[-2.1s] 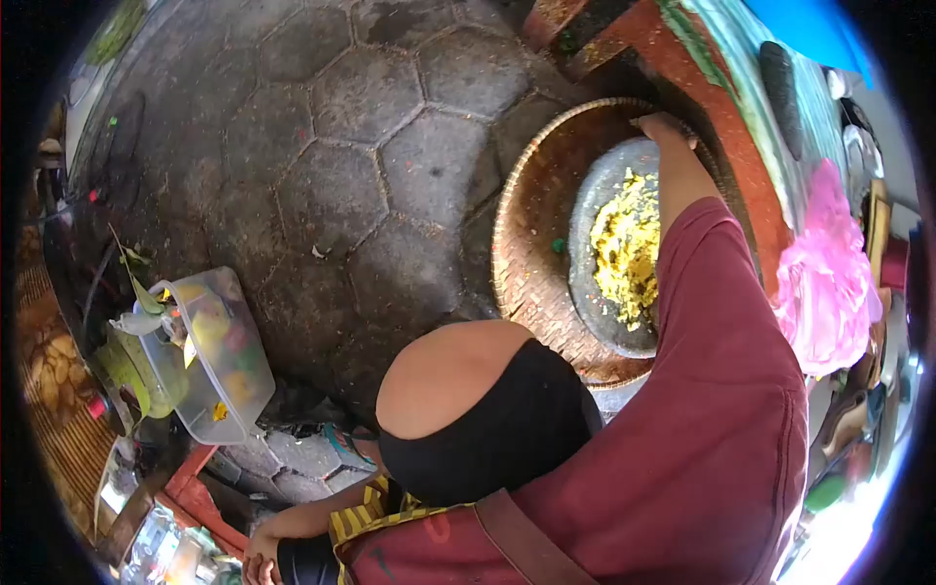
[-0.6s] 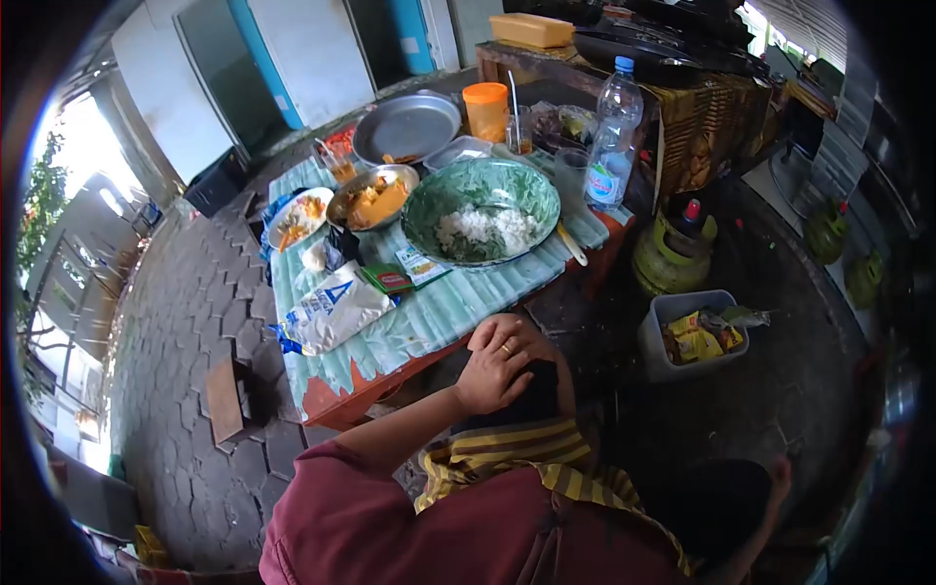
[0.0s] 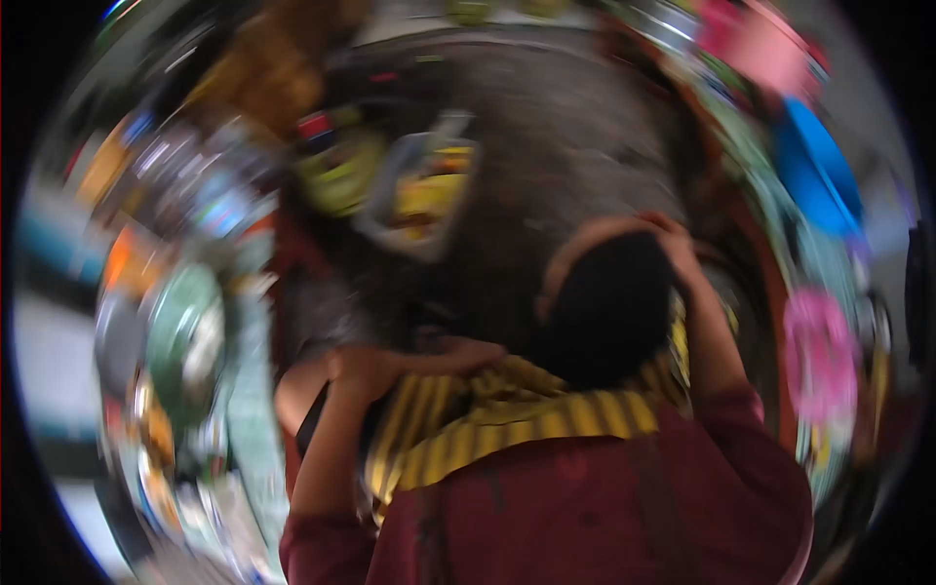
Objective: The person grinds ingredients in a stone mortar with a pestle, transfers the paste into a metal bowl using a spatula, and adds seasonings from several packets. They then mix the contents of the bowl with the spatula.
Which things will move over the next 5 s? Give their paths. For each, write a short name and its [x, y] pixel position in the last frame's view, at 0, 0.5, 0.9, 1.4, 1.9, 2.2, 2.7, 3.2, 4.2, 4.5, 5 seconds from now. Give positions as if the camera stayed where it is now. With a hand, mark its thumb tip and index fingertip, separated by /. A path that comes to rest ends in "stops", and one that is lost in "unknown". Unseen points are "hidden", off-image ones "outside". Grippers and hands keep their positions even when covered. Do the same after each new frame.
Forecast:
dark stone pestle: hidden [708, 379] [715, 360] [709, 342] [701, 338] [704, 319] [700, 316] [694, 312] [697, 363] [741, 346] [743, 338]
left hand: [394, 364]/[376, 363] [522, 350]/[509, 351] [518, 339]/[523, 347] [503, 343]/[500, 356] [480, 347]/[469, 359] [469, 351]/[453, 362] [458, 353]/[447, 364] [463, 352]/[444, 360] [481, 345]/[455, 356] [468, 355]/[446, 360] [474, 347]/[452, 362]
right hand: [643, 224]/[638, 217] [707, 393]/[719, 387] [715, 370]/[720, 376] [709, 358]/[715, 354] [705, 357]/[709, 342] [706, 344]/[710, 338] [705, 333]/[714, 327] [693, 329]/[706, 322] [699, 383]/[708, 371] [735, 368]/[744, 360] [741, 358]/[749, 350]

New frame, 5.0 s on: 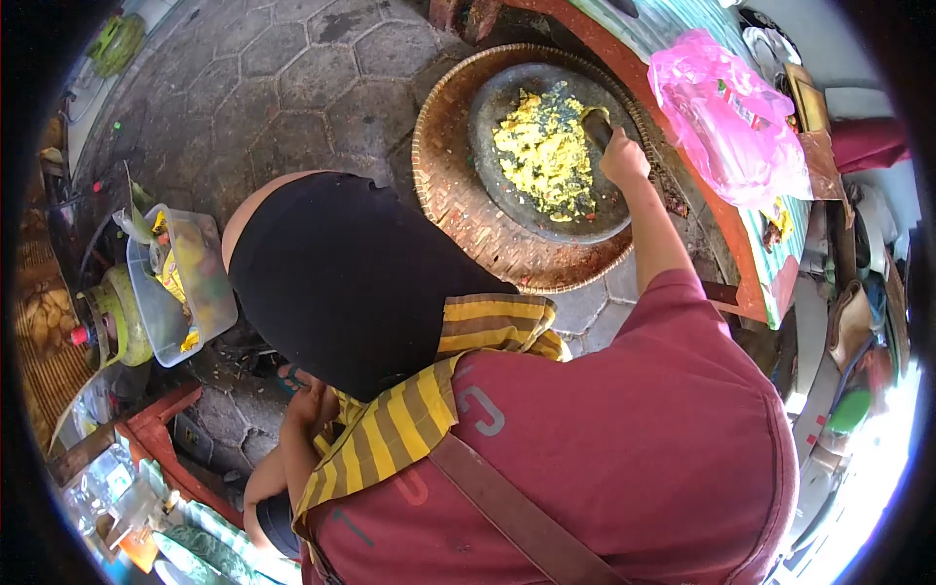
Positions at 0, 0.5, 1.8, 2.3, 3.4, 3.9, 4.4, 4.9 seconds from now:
dark stone pestle: [598, 129] [591, 116] [568, 124] [576, 120] [576, 98] [565, 123] [556, 162] hidden
left hand: [317, 375]/[322, 388] [264, 400]/[270, 412] [241, 472]/[255, 480] [234, 470]/[250, 477] [228, 469]/[246, 471] [223, 465]/[242, 466] [217, 467]/[238, 464] [216, 515]/[232, 498]
right hand: [610, 155]/[615, 137] [602, 135]/[610, 123] [589, 141]/[590, 132] [597, 141]/[598, 129] [580, 125]/[592, 109] [572, 154]/[579, 133] [568, 179]/[574, 162] [628, 234]/[628, 217]

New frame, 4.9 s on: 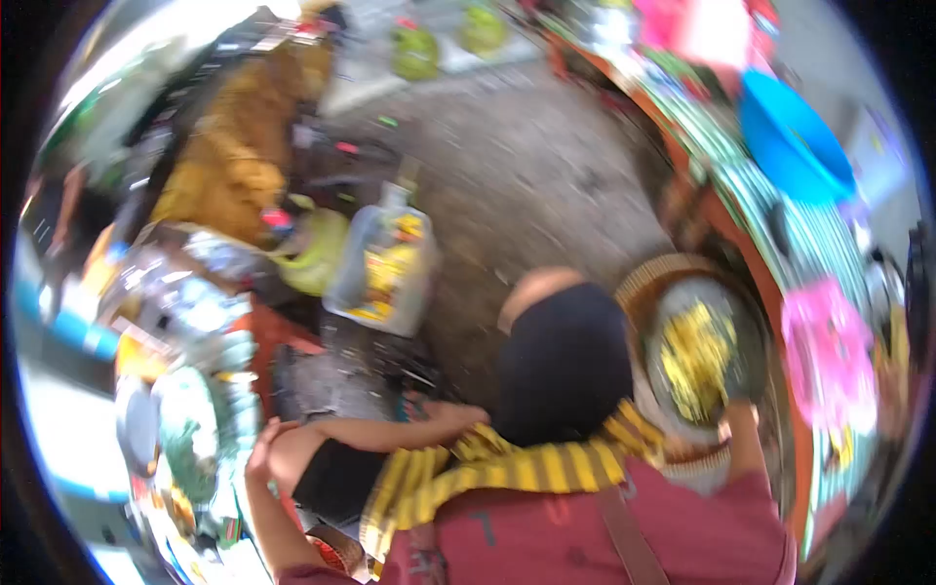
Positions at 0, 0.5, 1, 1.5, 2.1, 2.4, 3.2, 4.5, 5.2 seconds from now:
metal mixing bowl: hidden hidden hidden [91, 365] [149, 216] [478, 228] [556, 274] [572, 271] [572, 271]
green plastic spatula: hidden [64, 385] [64, 385] [64, 385] [64, 385] [64, 385] [531, 270] [580, 236] [605, 281]
clear plastic water bottle: [197, 303] [197, 303] [197, 303] [197, 303] [197, 303] [197, 303] [197, 303] [343, 281] [188, 252]
left hand: [277, 420]/[300, 425] [244, 470]/[275, 466] [158, 455]/[170, 441] [99, 369]/[117, 382] [151, 279]/[169, 245] [421, 242]/[445, 238] [514, 280]/[520, 285] [386, 249]/[377, 211] [196, 260]/[159, 271]
right hand: [726, 436]/[731, 425] [488, 272]/[477, 269] [417, 297]/[419, 327] [536, 280]/[530, 293] [530, 166]/[524, 135] [564, 195]/[511, 164] [584, 288]/[581, 275] [628, 281]/[637, 281] [560, 273]/[560, 271]

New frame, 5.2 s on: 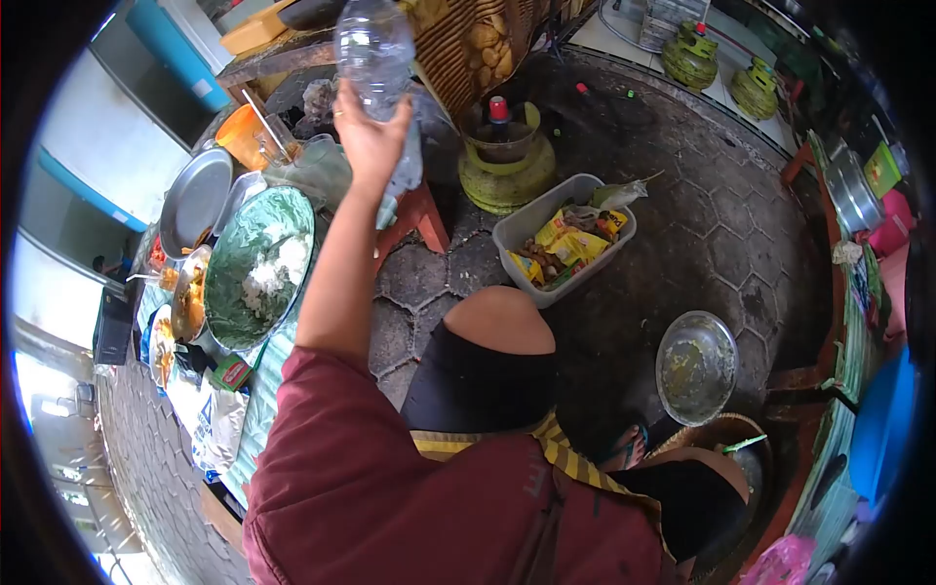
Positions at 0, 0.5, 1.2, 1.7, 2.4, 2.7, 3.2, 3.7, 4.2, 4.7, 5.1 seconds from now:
green plastic spatula: [743, 443] [754, 510] [669, 559] [680, 521] [678, 499] [700, 494] [742, 482] [725, 394] [737, 454] [728, 516] [716, 542]
clear plastic water bottle: [376, 73] [314, 96] [458, 131] [472, 136] [453, 139] [412, 123] [393, 114] [388, 121] [398, 141] [407, 156] [400, 136]
left hand: [407, 99]/[348, 78] [368, 108]/[314, 102] [562, 169]/[523, 120] [549, 192]/[506, 136] [512, 224]/[485, 170] [508, 214]/[487, 167] [533, 232]/[508, 175] [517, 234]/[502, 180] [519, 224]/[513, 176] [510, 218]/[507, 177] [491, 211]/[487, 173]
right hand: [691, 367]/[690, 364] [726, 517]/[726, 515] [661, 574]/[656, 582] [673, 532]/[666, 538] [674, 504]/[668, 509] [683, 491]/[682, 497] [731, 488]/[730, 489] [718, 419]/[721, 415] [724, 483]/[722, 480] [716, 533]/[716, 530] [708, 559]/[707, 559]

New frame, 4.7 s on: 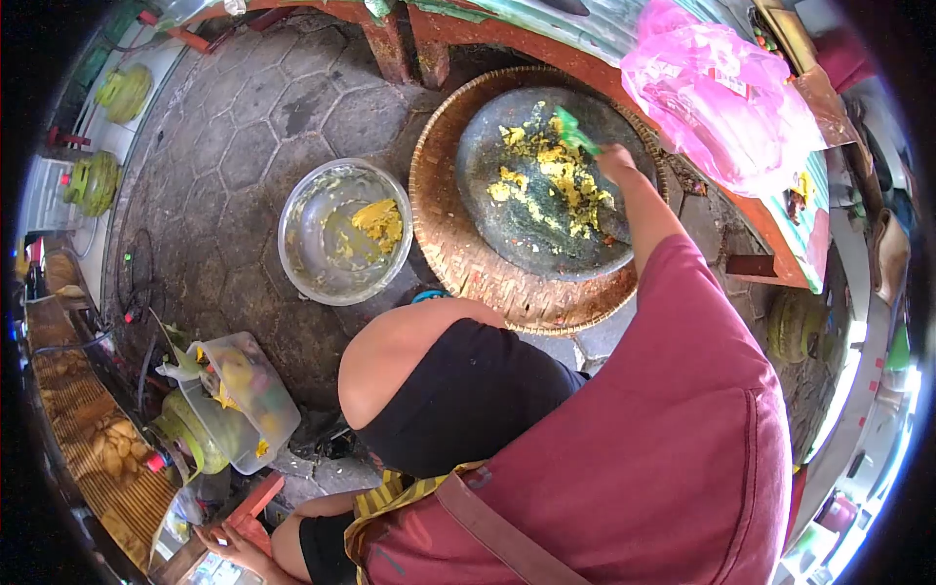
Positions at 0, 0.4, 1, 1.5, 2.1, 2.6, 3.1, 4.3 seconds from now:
dark stone pestle: [617, 228] [617, 228] [617, 228] [617, 228] [617, 228] [622, 233] [349, 245] [310, 281]
green plastic spatula: [576, 135] [612, 155] [599, 134] [596, 150] [620, 170] [597, 192] [345, 186] [340, 243]
clear plastic water bottle: [212, 567] [203, 569] [209, 576] [203, 579] [209, 565] outside stops
left hand: [217, 523]/[194, 525] [219, 529]/[198, 530] [225, 532]/[203, 531] [227, 534]/[205, 533] [221, 516]/[200, 511] [224, 509]/[198, 499] [359, 282]/[344, 252] [322, 301]/[300, 288]
right hand: [598, 154]/[594, 151] [635, 170]/[636, 166] [605, 157]/[604, 160] [617, 172]/[612, 171] [643, 203]/[645, 196] [609, 227]/[617, 224] [362, 244]/[369, 246] [387, 243]/[379, 237]

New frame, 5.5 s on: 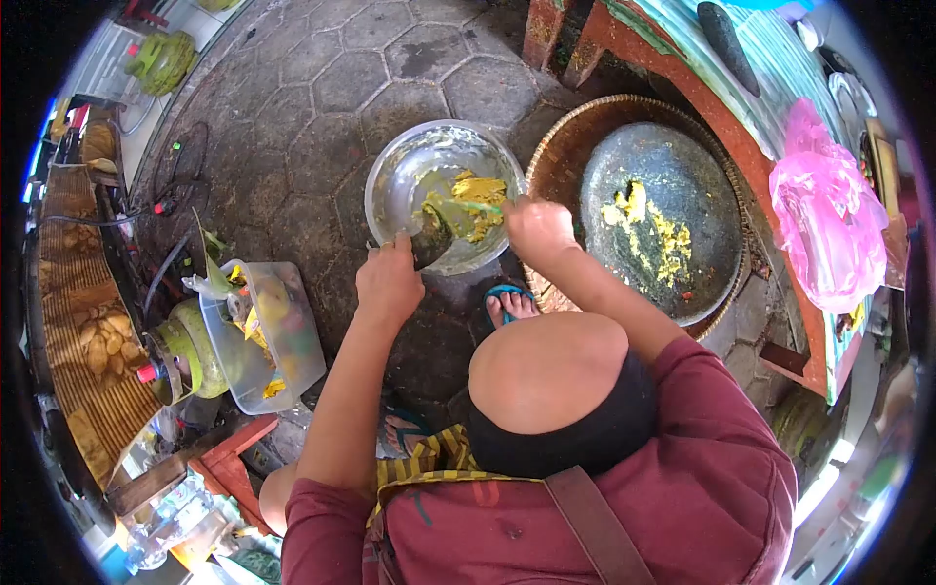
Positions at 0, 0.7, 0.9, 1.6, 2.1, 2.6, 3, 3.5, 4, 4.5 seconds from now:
dark stone pestle: [429, 243] [429, 254] [420, 256] [414, 249] [420, 249] [425, 250] [415, 245] [423, 244] [412, 245] [402, 245]
green plastic spatula: [468, 212] [463, 192] [462, 218] [449, 221] [462, 196] [466, 219] [445, 212] [477, 201] [445, 204] [470, 210]
left hand: [412, 271]/[403, 250] [415, 286]/[405, 249] [418, 290]/[404, 253] [415, 285]/[398, 253] [418, 284]/[400, 250] [422, 289]/[406, 252] [419, 261]/[419, 267] [431, 264]/[426, 270] [412, 254]/[420, 264] [388, 255]/[421, 249]
right hand: [517, 229]/[513, 219] [520, 220]/[514, 208] [520, 239]/[510, 225] [508, 240]/[500, 227] [514, 222]/[507, 212] [501, 224]/[494, 209] [506, 235]/[489, 208] [524, 233]/[513, 215] [503, 239]/[487, 210] [516, 244]/[504, 216]

